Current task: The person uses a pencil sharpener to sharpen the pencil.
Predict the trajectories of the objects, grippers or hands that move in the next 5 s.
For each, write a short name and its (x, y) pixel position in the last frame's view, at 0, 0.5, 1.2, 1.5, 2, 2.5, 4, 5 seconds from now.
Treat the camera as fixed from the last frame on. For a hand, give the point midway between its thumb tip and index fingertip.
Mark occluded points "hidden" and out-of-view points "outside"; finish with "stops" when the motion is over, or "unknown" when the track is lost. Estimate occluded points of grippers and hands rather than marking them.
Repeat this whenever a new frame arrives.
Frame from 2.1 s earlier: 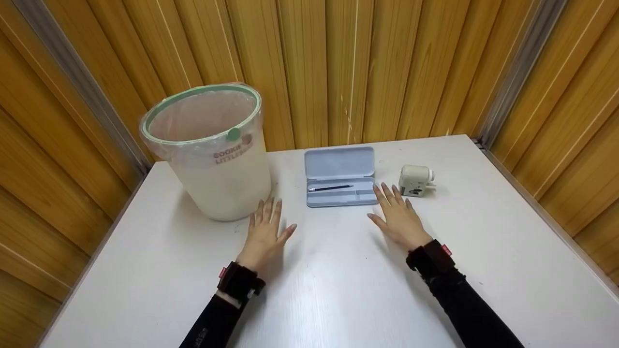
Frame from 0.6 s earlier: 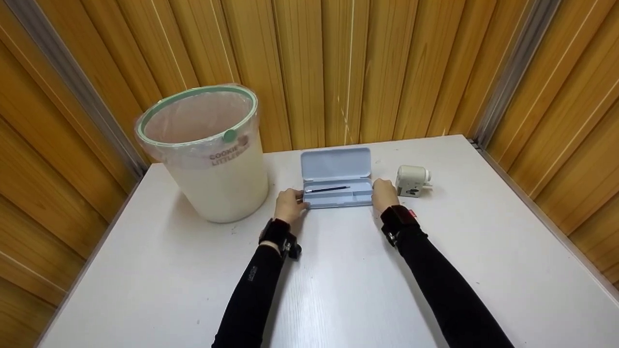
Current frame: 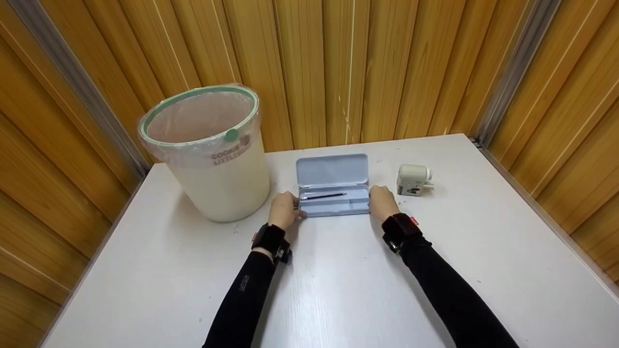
light blue pencil case: (333, 187) (324, 201) (321, 213) stops
dark pencil: (324, 196) (316, 212) (312, 225) (312, 225) (314, 224) (314, 225) (318, 213) (317, 211)
left hand: (308, 212) (297, 232) (292, 247) (297, 232) (317, 228) (315, 230) (319, 218) (317, 218)
right hand: (377, 205) (371, 222) (368, 235) (367, 234) (368, 235) (367, 235) (368, 235) (412, 176)

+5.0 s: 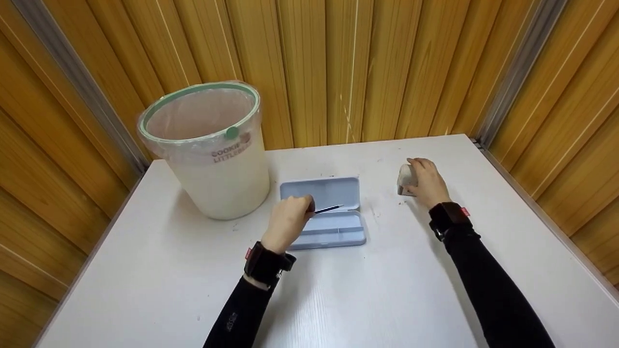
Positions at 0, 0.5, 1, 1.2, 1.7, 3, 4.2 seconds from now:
dark pencil: (317, 211) (316, 210) (315, 211) (315, 211) (313, 210) (339, 215) (357, 220)
white hand-crank pencil sharpener: (411, 180) (412, 180) (412, 183) (411, 188) (408, 201) (400, 220) (390, 225)
left hand: (317, 217) (316, 216) (317, 216) (316, 216) (315, 215) (339, 220) (358, 223)
right hand: (413, 176) (413, 176) (412, 181) (412, 184) (409, 199) (403, 219) (391, 224)

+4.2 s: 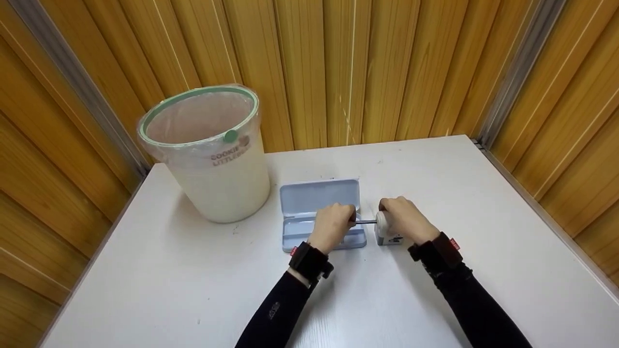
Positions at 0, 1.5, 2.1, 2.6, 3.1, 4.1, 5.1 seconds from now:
left hand: (357, 225) (367, 225) (374, 222) (398, 217) (407, 220) stops
right hand: (391, 226) (389, 226) (387, 226) (409, 225) (414, 236) (419, 244) (425, 245)

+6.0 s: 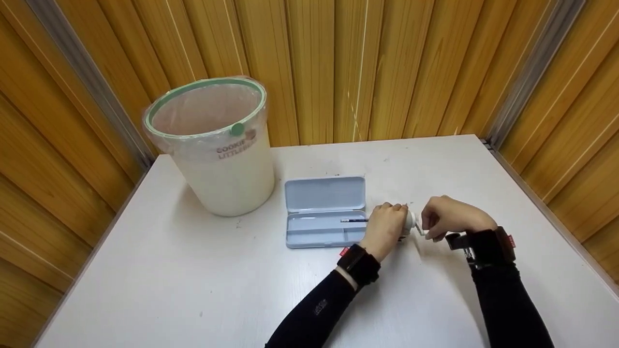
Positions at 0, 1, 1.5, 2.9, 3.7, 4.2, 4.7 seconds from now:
right hand: (434, 240) (432, 226) (431, 214) (419, 239) (430, 246) stops

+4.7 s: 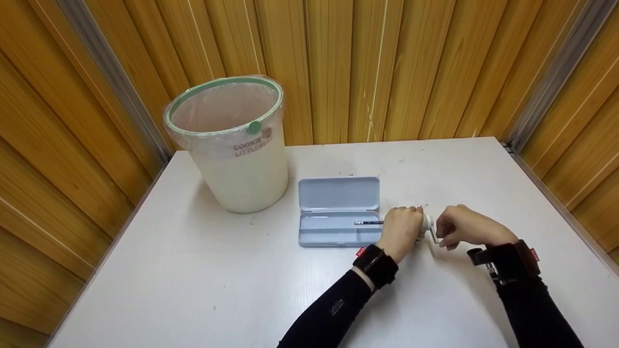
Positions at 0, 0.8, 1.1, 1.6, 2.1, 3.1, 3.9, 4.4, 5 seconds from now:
right hand: (446, 249) (447, 244) (449, 235) (448, 229) (445, 216) (433, 212) (436, 224) (433, 235) (437, 247)

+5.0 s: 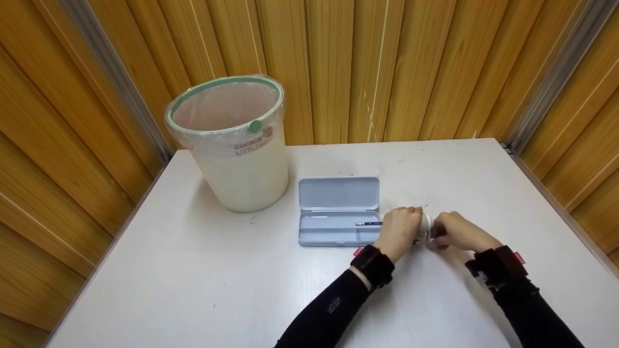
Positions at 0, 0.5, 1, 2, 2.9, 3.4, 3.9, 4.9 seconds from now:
right hand: (436, 248) (442, 251) (443, 250) (446, 248) (445, 218) (439, 208) (438, 208) (434, 230)

